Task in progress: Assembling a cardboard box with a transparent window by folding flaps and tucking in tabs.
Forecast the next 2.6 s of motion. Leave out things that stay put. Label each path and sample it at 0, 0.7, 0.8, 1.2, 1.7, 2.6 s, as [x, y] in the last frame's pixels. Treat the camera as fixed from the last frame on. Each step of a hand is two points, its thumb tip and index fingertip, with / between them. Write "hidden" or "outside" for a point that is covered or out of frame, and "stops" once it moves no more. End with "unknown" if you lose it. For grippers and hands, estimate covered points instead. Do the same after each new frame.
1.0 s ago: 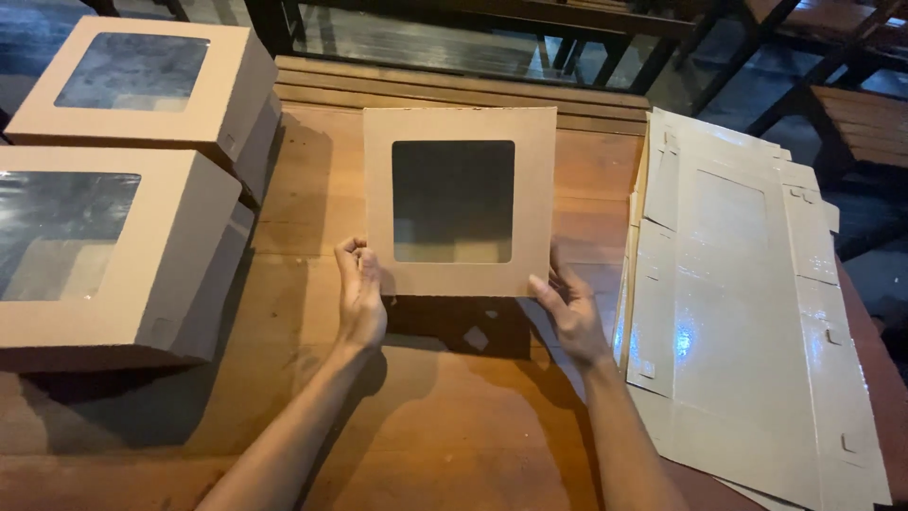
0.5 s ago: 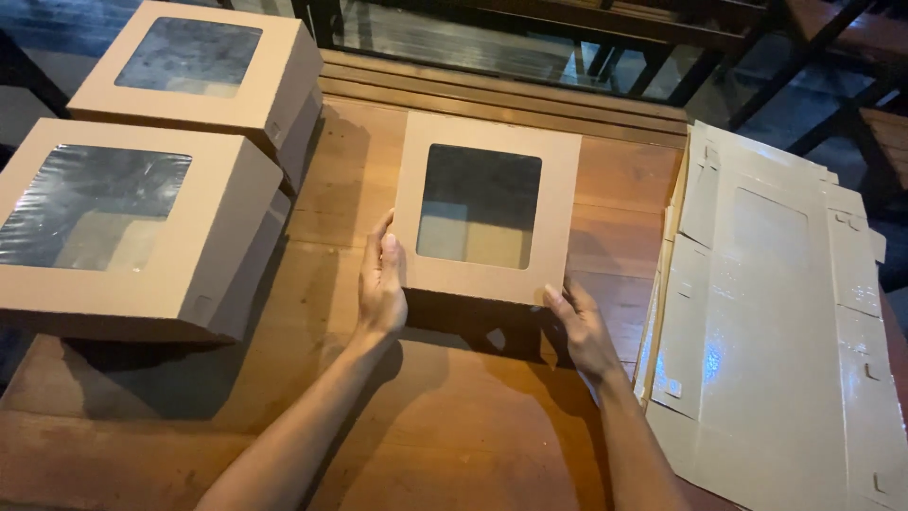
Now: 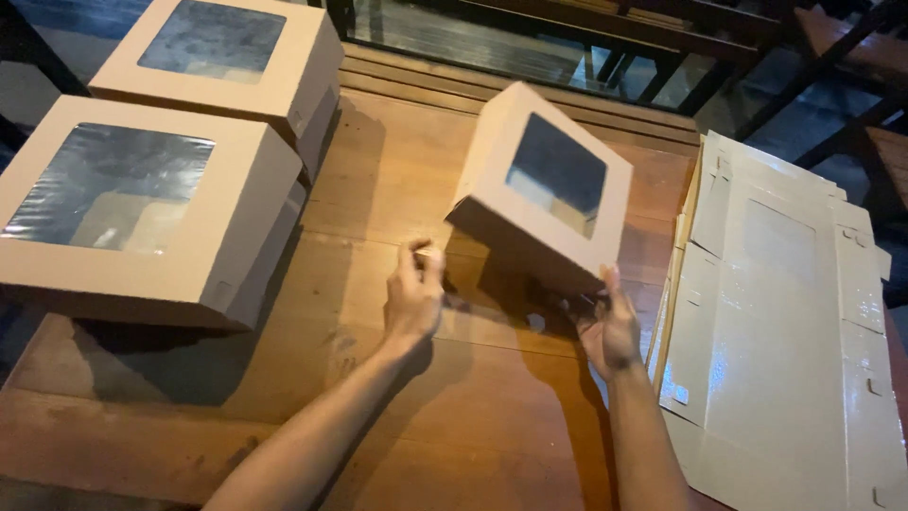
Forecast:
brown cardboard box with window: [543, 187] [368, 142] [367, 141] [394, 151] stops
flat unfolded cardboard box blank: [776, 324] [776, 324] [776, 324] [776, 324] [776, 324] [792, 308]
left hand: [435, 252]/[431, 246] [480, 319]/[471, 308] [476, 321]/[467, 309] [487, 317]/[474, 316] [479, 312]/[463, 323] [491, 312]/[477, 321]
right hand: [615, 267]/[585, 254] [428, 170]/[446, 165] [439, 176]/[453, 173] [525, 305]/[546, 256] [675, 478]/[698, 402] [795, 444]/[809, 446]

